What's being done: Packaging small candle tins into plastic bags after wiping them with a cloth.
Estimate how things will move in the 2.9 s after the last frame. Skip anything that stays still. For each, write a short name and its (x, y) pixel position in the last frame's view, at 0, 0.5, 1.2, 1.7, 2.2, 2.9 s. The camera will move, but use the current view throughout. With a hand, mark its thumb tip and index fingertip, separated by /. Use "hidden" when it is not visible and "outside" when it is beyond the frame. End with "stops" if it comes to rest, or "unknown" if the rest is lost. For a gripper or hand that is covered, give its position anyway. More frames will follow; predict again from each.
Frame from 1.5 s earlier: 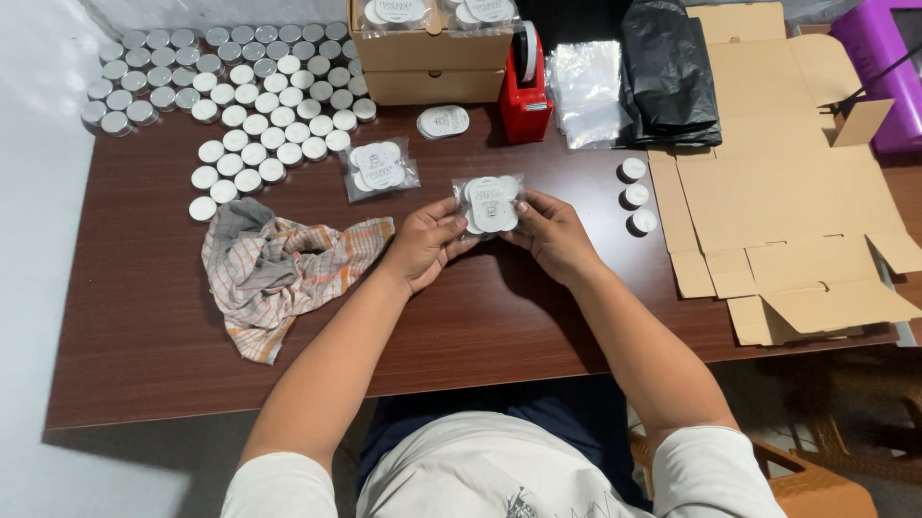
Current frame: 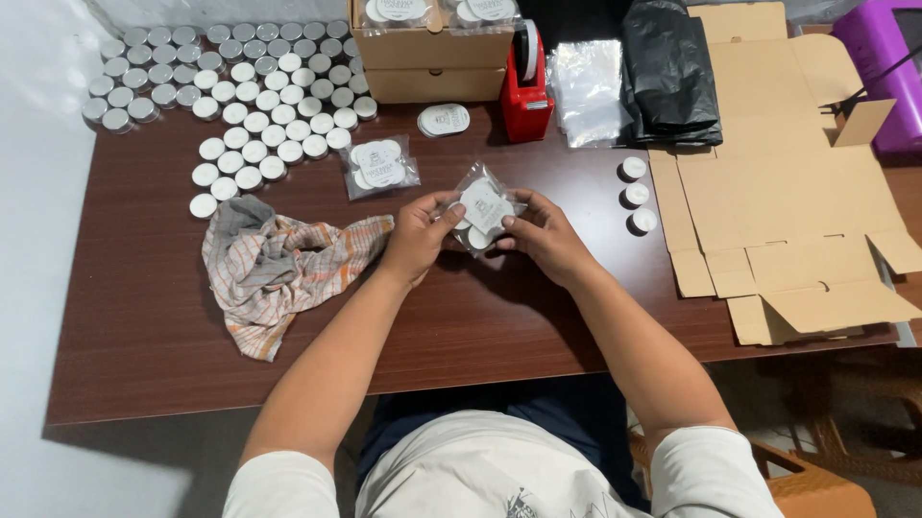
clear plastic bag of candle tins with a white label: (481, 209) (483, 210) (479, 207) (486, 214) (497, 194) (375, 156)
left hand: (466, 205)/(466, 192) (463, 201)/(473, 197) (457, 203)/(467, 189) (466, 209)/(471, 191) (470, 211)/(480, 204) (484, 295)/(507, 294)
right hand: (500, 219)/(497, 198) (504, 216)/(500, 214) (503, 231)/(499, 204) (500, 226)/(501, 211) (507, 200)/(504, 193) (387, 152)/(386, 133)

